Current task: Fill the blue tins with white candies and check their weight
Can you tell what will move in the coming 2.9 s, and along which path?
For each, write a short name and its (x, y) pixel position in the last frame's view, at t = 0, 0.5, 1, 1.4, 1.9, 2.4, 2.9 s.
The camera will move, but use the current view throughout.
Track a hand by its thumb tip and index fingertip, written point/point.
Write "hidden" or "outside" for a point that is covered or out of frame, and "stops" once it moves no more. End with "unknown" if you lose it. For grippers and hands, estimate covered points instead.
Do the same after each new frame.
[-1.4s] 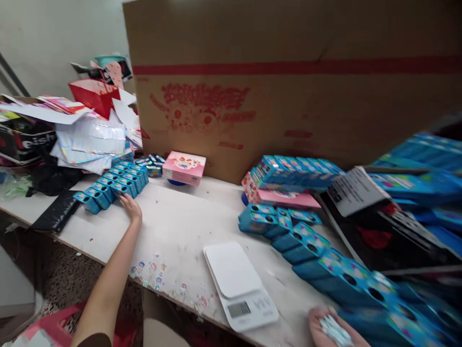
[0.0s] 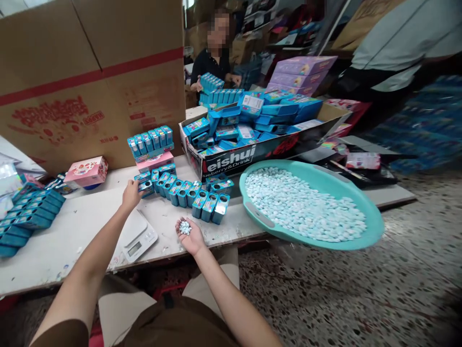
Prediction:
blue tin: (144, 184) (116, 220) (123, 224) stops
handful of white candies: (185, 227) (181, 230) (181, 231) (181, 231) (182, 232) (169, 224) (133, 202)
left hand: (143, 191)/(140, 184) (116, 223)/(108, 217) (123, 226)/(118, 220) (111, 234)/(98, 224) (100, 253)/(99, 246) (102, 253)/(103, 247) (108, 246)/(104, 236)
right hand: (185, 219)/(183, 219) (180, 221)/(178, 220) (180, 223)/(178, 222) (180, 223)/(178, 222) (180, 223)/(179, 223) (168, 215)/(166, 216) (134, 190)/(128, 195)

